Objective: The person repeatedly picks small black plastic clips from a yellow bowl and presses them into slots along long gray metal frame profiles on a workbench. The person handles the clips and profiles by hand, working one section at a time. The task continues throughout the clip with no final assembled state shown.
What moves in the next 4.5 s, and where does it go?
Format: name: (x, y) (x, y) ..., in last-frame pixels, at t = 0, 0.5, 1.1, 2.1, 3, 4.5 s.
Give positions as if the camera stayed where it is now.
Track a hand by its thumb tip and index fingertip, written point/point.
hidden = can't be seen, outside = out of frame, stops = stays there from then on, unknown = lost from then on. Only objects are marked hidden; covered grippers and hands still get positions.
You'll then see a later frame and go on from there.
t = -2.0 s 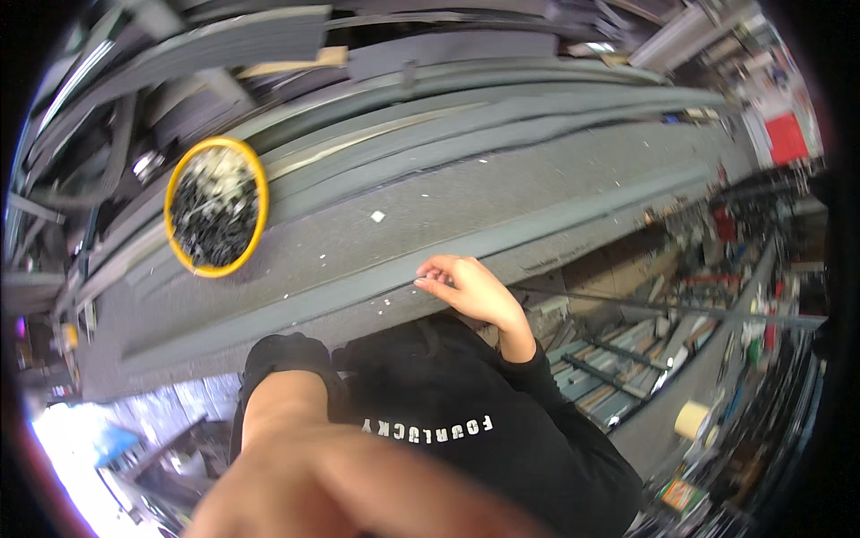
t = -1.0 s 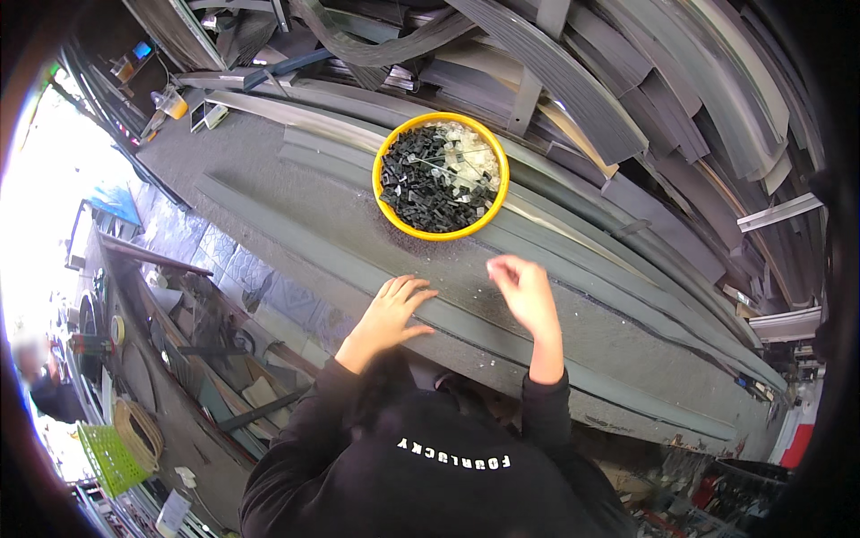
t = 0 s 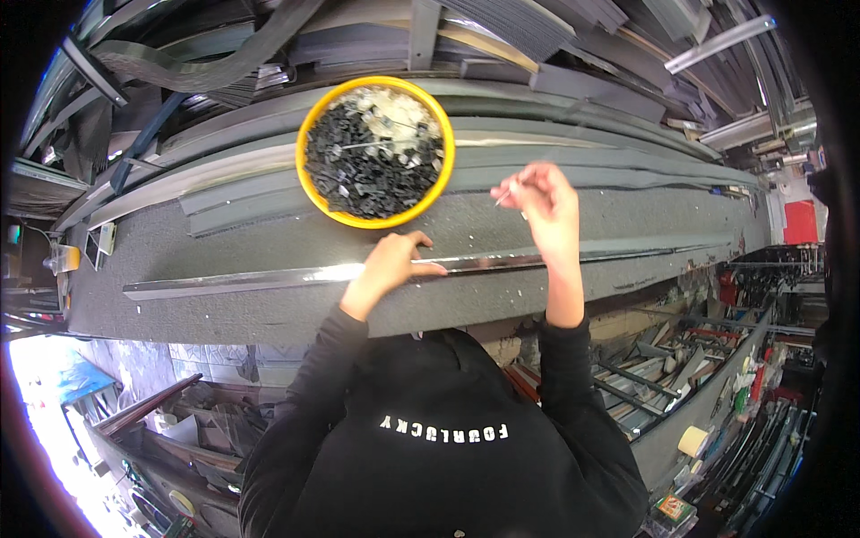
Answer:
long gray frame profile: (454, 264) (495, 273) (492, 268) stops
long thin metal needle: hidden (560, 286) (518, 296) (501, 301) (495, 270) (495, 270)
thin dark string: hidden hidden hidden hidden (607, 310) (542, 312)
left hand: (440, 273)/(425, 244) (436, 297)/(427, 269) (467, 284)/(440, 262) (468, 284)/(440, 265) (463, 271)/(459, 255) (385, 284)/(385, 295)
right hand: (513, 186)/(519, 181) (531, 287)/(539, 284) (516, 290)/(511, 283) (502, 300)/(495, 292) (599, 303)/(606, 303) (674, 318)/(672, 315)

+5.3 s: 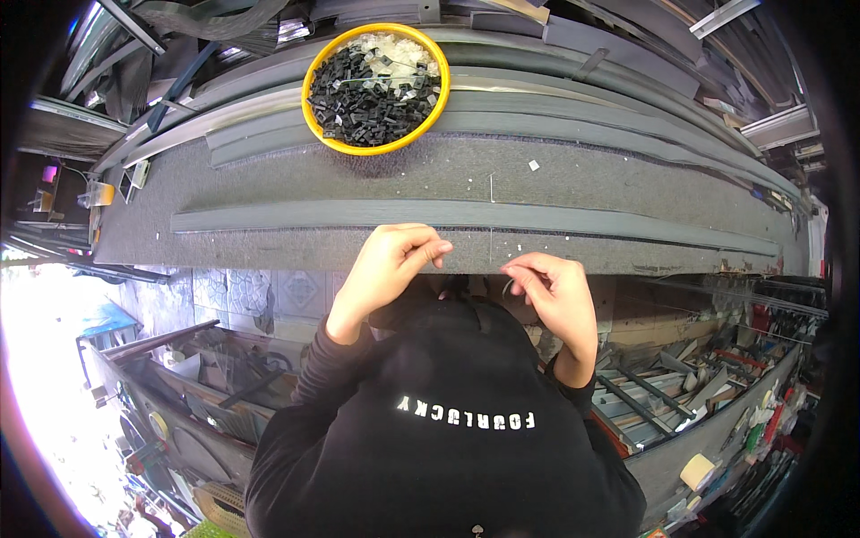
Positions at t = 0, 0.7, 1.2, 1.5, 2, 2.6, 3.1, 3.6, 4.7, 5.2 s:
thin dark string: (477, 261) (480, 262) (485, 273) (471, 258) (476, 243) (486, 252) (492, 251) (494, 238) (500, 246) (491, 259)
small black plastic clip: hidden hidden hidden hidden hidden hidden (351, 74) (482, 222) (493, 245) hidden
left hand: (448, 248)/(436, 258) (457, 265)/(450, 275) (483, 298)/(487, 286) (443, 253)/(443, 255) (455, 217)/(450, 221) (390, 108)/(391, 102) (354, 77)/(350, 70) (462, 213)/(481, 217) (491, 249)/(494, 244) (479, 263)/(481, 259)
right hand: (512, 270)/(506, 272) (508, 254)/(500, 258) (495, 267)/(487, 267) (500, 268)/(493, 266) (495, 266)/(484, 266) (498, 255)/(481, 256) (499, 255)/(485, 259) (498, 259)/(495, 259) (503, 251)/(499, 250) (496, 263)/(500, 261)

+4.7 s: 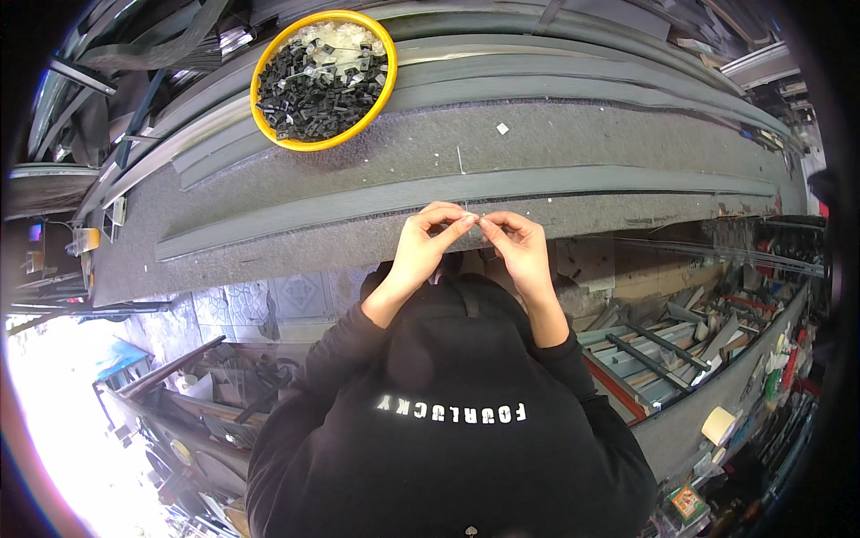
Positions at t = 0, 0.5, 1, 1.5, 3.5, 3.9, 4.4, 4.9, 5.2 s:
thin dark string: (477, 219) (472, 233) stops
left hand: (468, 223)/(472, 218) (460, 239)/(463, 234) stops
right hand: (482, 224)/(478, 224) (479, 237)/(482, 233) (476, 242)/(479, 237) (479, 233)/(483, 231) (476, 242)/(478, 241) stops

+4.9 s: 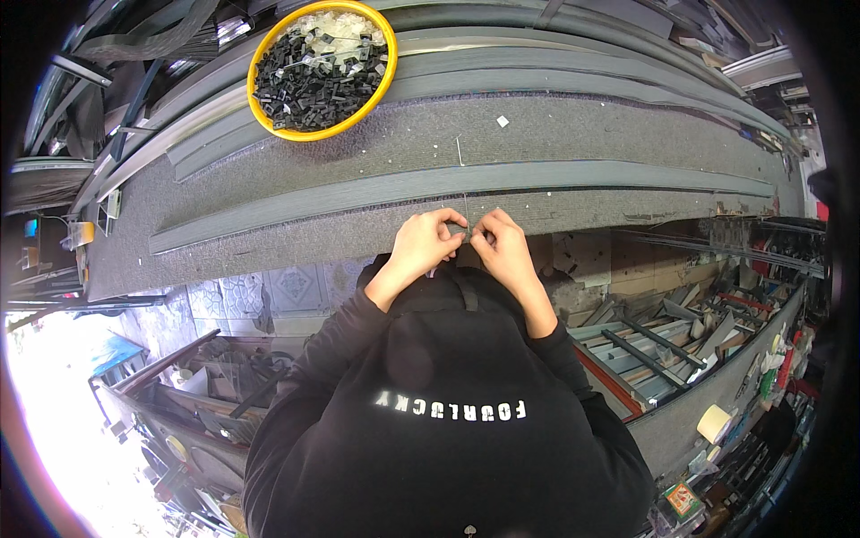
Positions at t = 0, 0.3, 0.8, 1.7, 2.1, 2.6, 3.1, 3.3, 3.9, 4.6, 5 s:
long thin metal needle: (464, 179) (464, 179) (464, 179) (464, 139) outside (383, 12) (307, 65) (289, 81) stops
thin dark string: (470, 229) (470, 228) (431, 223) (468, 208) (463, 62) (554, 135) (407, 149) (401, 159) (454, 159) (415, 136) (411, 110)
left hand: (461, 237)/(462, 228) (461, 238)/(463, 227) (384, 219)/(377, 214) (448, 204)/(452, 174) (463, 190)/(459, 151) (444, 150)/(453, 155) (334, 144)/(355, 162) (364, 173)/(366, 183) (331, 89)/(332, 84) (386, 45)/(382, 36) (372, 74)/(383, 79)
right hand: (476, 234)/(478, 234) (473, 234)/(475, 231) (471, 234)/(474, 230) (468, 150)/(471, 152) outside (814, 226)/(814, 214) (414, 15)/(399, 24) (429, 45)/(432, 51) (492, 129)/(504, 138) (421, 128)/(419, 122) (412, 122)/(416, 118)

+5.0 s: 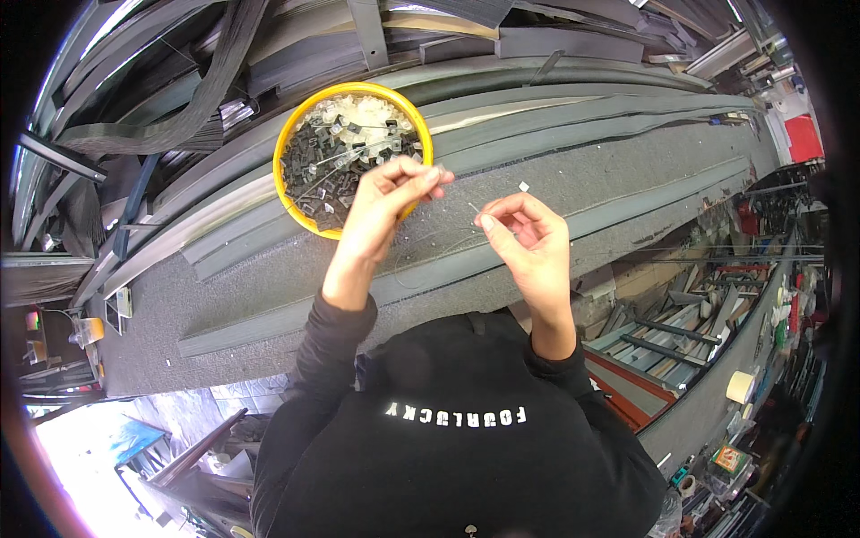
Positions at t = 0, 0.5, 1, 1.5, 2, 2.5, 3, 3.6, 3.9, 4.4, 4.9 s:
thin dark string: (477, 213) (461, 229) (461, 225) (448, 231) (461, 253) (466, 247) (419, 232) (409, 223) (419, 233) (435, 246) (448, 245)
small clear plastic clip: (441, 172) (449, 220) (457, 222) (445, 236) hidden hidden hidden hidden hidden hidden hidden
left hand: (429, 176)/(436, 177) (425, 219)/(450, 204) (438, 227)/(451, 210) (455, 227)/(450, 185) (463, 265)/(461, 257) (435, 260)/(453, 246) (403, 232)/(408, 229) (384, 208)/(402, 215) (419, 241)/(430, 239) (413, 229)/(413, 218) (439, 248)/(442, 239)
right hand: (480, 223)/(483, 220) (466, 244)/(472, 243) (461, 238)/(467, 233) (455, 245)/(450, 238) (466, 255)/(458, 256) (476, 238)/(468, 247) (431, 231)/(435, 238) (425, 245)/(436, 240) (448, 255)/(451, 244) (467, 279)/(466, 251) (455, 254)/(455, 248)

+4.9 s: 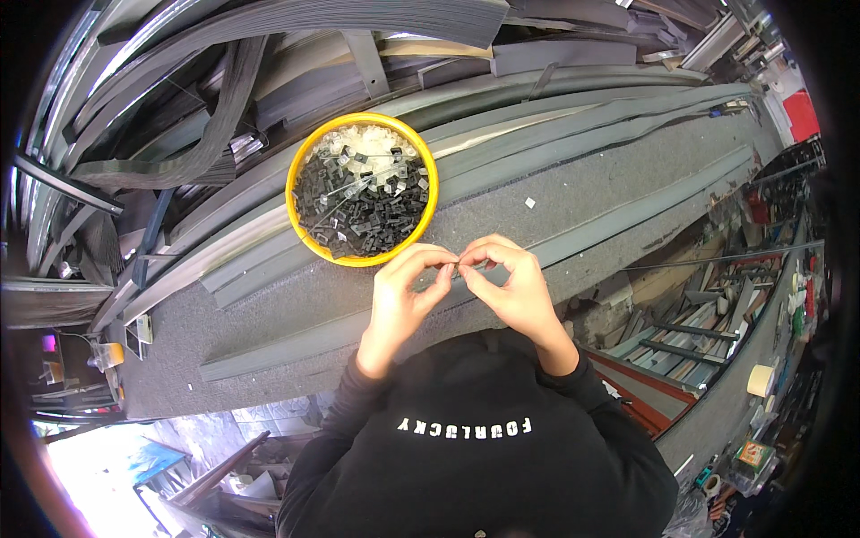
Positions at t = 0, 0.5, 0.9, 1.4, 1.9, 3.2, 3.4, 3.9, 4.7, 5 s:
thin dark string: (457, 266) (471, 283) (463, 283) (461, 288) (451, 291) (461, 281) (456, 276) (435, 281) (439, 268) (475, 266)
left hand: (449, 270)/(451, 261) (457, 300)/(467, 285) (440, 280)/(460, 286) (461, 280)/(457, 280) (436, 261)/(436, 270) (457, 293)/(454, 291) (439, 273)/(461, 272) (440, 276)/(428, 275) (427, 248)/(429, 246) (473, 273)/(479, 259)
right hand: (464, 275)/(465, 269) (471, 281)/(466, 289) (468, 286)/(467, 284) (467, 296)/(465, 294) (471, 311)/(469, 309) (466, 275)/(465, 279) (468, 281)/(466, 283) (442, 287)/(444, 290) (457, 279)/(443, 272) (471, 274)/(461, 272)

